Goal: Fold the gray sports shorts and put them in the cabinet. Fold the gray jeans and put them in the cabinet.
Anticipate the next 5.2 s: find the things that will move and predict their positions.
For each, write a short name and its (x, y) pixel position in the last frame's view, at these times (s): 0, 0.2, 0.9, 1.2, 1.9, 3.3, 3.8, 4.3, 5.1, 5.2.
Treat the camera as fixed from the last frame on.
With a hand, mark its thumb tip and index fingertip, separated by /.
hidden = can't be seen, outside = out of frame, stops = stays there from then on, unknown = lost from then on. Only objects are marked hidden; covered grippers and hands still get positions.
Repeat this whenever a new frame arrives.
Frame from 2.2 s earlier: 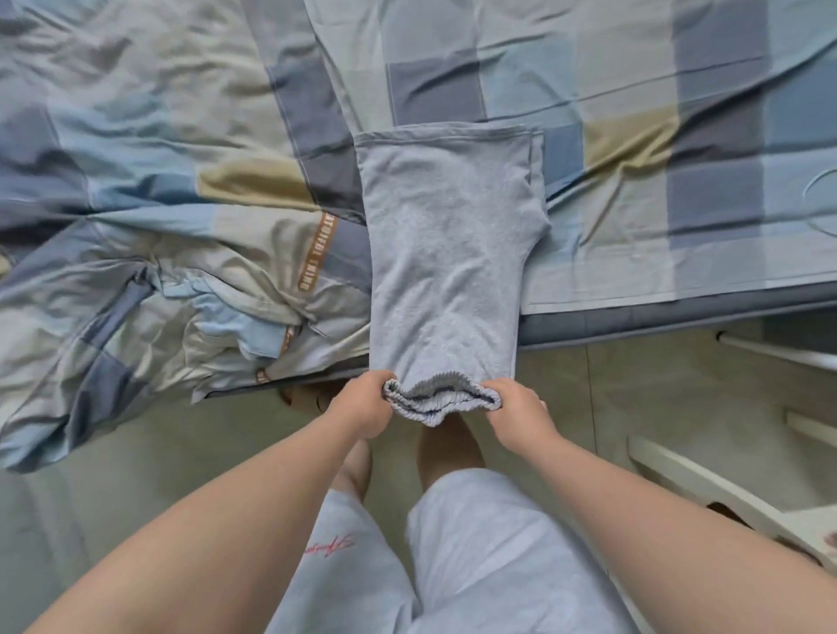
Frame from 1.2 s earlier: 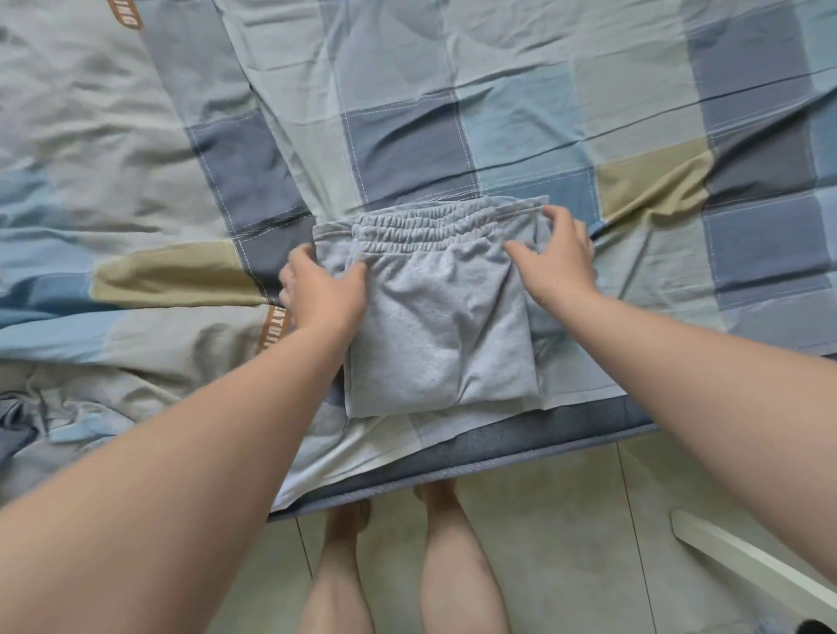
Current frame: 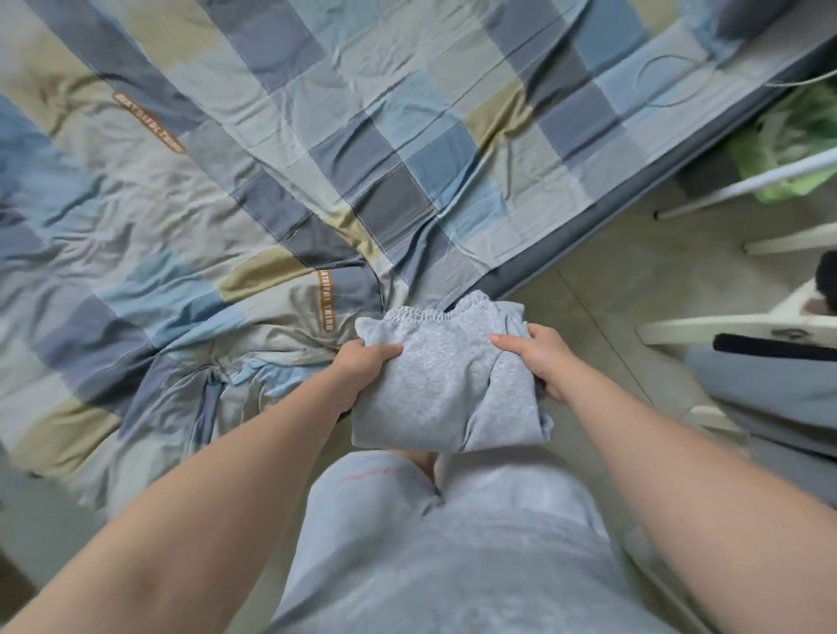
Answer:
gray sports shorts: (449, 375) (495, 389) outside outside outside outside outside outside stops
left hand: (404, 343)/(380, 350) (441, 339)/(425, 333) outside outside outside outside outside outside outside outside
right hand: (487, 337)/(506, 329) (563, 361)/(575, 355) outside outside outside outside outside outside outside outside

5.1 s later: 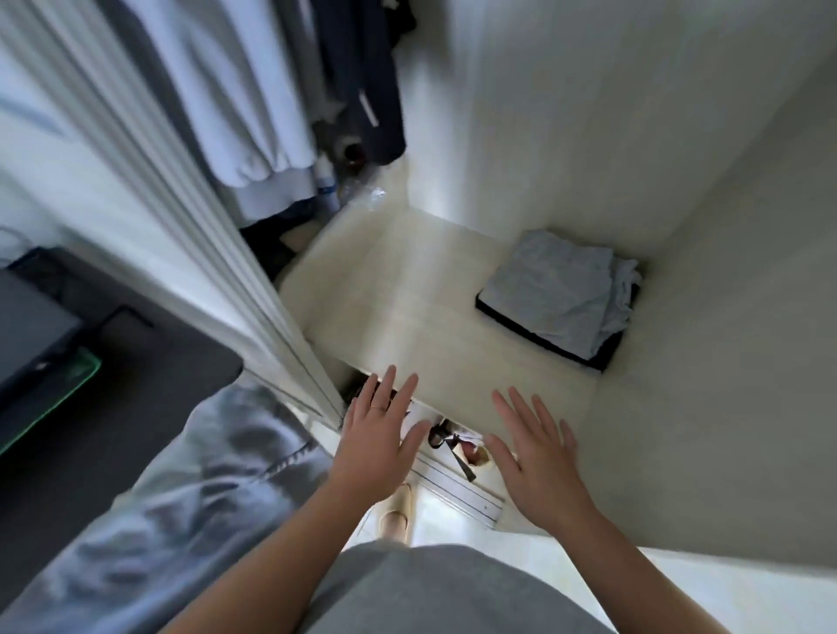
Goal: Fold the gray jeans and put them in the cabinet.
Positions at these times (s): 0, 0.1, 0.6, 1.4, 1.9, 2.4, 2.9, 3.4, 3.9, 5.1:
gray jeans: (183, 516) (183, 516) (183, 516) outside outside hidden hidden hidden hidden hidden
left hand: (425, 418)/(412, 372) (406, 451)/(387, 399) outside outside outside unknown
right hand: (494, 434)/(494, 389) (482, 459)/(473, 407) (305, 605)/(283, 550) outside outside unknown

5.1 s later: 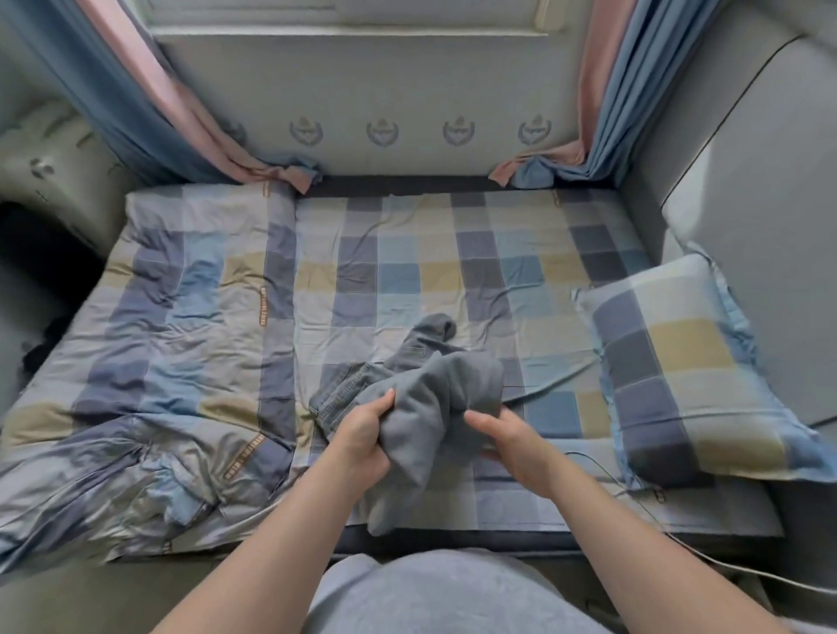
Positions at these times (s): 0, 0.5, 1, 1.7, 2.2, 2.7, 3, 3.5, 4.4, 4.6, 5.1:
gray jeans: (416, 408) (437, 399) (514, 404) (474, 382) (466, 361) (491, 376) (534, 381) (507, 396) (536, 390) (548, 380) (568, 383)
left hand: (401, 395)/(418, 406) (390, 381)/(410, 383) (520, 403)/(511, 319) (493, 304)/(504, 315) (458, 236)/(482, 254) (469, 250)/(478, 271) (542, 380)/(540, 369) (519, 294)/(519, 307) (523, 406)/(516, 373) (501, 412)/(501, 403) (535, 425)/(534, 378)
right hand: (461, 416)/(454, 400) (514, 392)/(514, 404) (549, 331)/(546, 335) (585, 280)/(577, 270) (494, 347)/(495, 338) (565, 304)/(551, 307) (620, 243)/(602, 259) (563, 318)/(546, 299) (569, 302)/(557, 299) (608, 279)/(592, 271) (649, 261)/(624, 254)

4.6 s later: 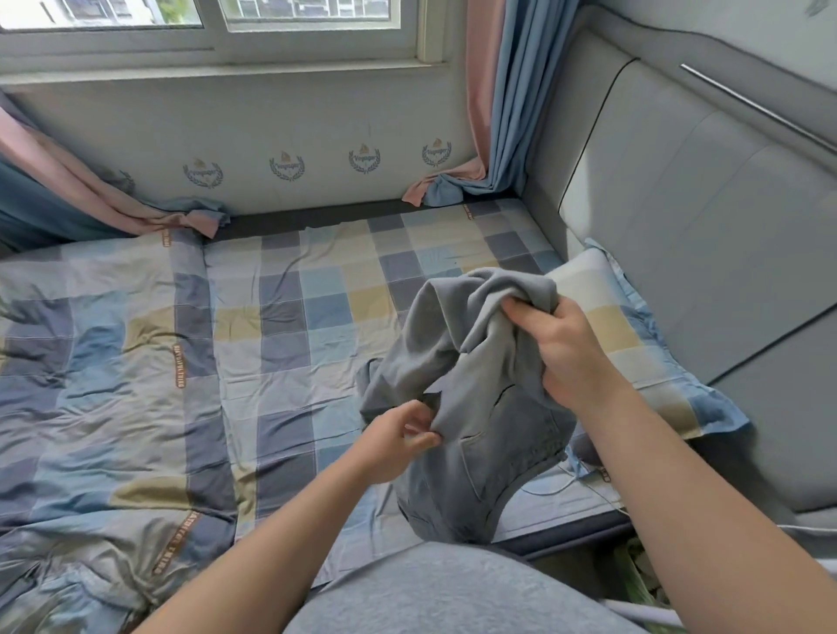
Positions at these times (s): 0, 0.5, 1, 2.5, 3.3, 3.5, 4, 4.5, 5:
gray jeans: (471, 399) (490, 398) (510, 408) (449, 425) (408, 417) (395, 426) (393, 432) (449, 437) (449, 428)
left hand: (437, 438)/(435, 428) (471, 442)/(464, 395) (513, 427)/(497, 435) (416, 389)/(394, 382) (373, 351)/(394, 335) (381, 352)/(381, 336) (367, 359)/(335, 357) (408, 380)/(362, 359) (341, 367)/(352, 356)
right hand: (503, 295)/(486, 290) (532, 274)/(511, 271) (546, 280)/(525, 276) (466, 354)/(453, 354) (444, 384)/(458, 329) (398, 427)/(417, 377) (430, 407)/(424, 408) (488, 326)/(473, 323) (501, 329)/(496, 326)

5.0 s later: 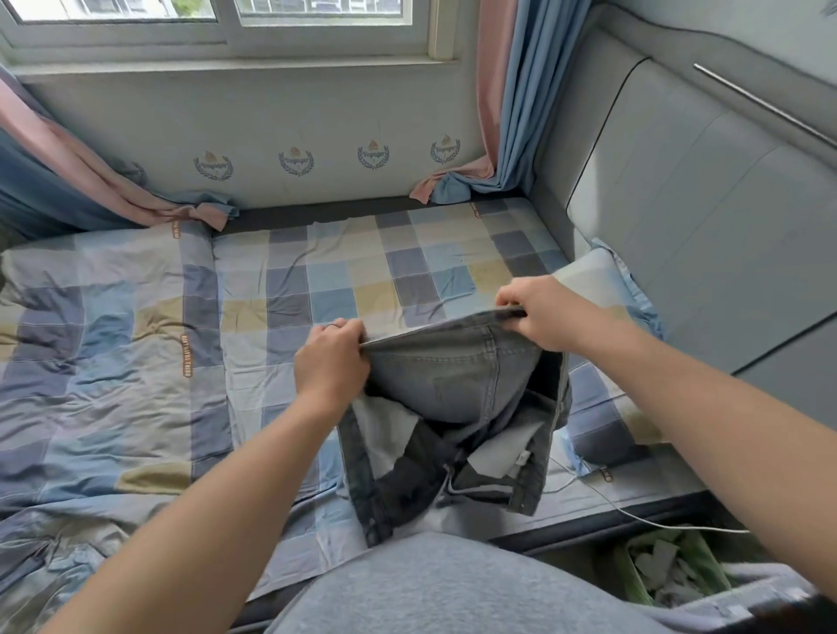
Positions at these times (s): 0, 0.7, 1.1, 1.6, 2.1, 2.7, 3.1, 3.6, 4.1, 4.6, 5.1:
gray jeans: (451, 418) (418, 416) (420, 414) (409, 369) (384, 178) outside outside outside outside outside outside
left hand: (347, 356)/(358, 345) (229, 410)/(238, 396) (256, 396)/(274, 380) (258, 303)/(253, 297) outside outside outside unknown
right hand: (505, 322)/(501, 318) (583, 344)/(568, 324) (547, 341)/(532, 335) (532, 265)/(529, 258) outside outside outside unknown

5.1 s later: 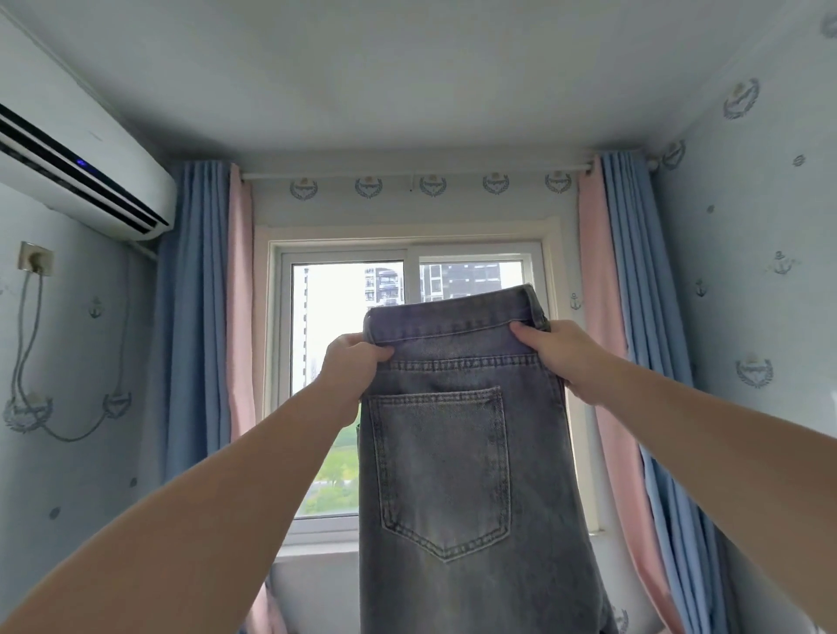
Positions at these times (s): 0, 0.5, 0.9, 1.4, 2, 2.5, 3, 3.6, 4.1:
gray jeans: (471, 477) (444, 516) outside outside outside outside outside stops
left hand: (389, 356)/(386, 342) (312, 304)/(309, 294) (87, 392)/(64, 359) outside outside outside outside unknown
right hand: (506, 322)/(507, 342) (509, 269)/(508, 294) (583, 273)/(570, 334) outside outside outside outside outside unknown

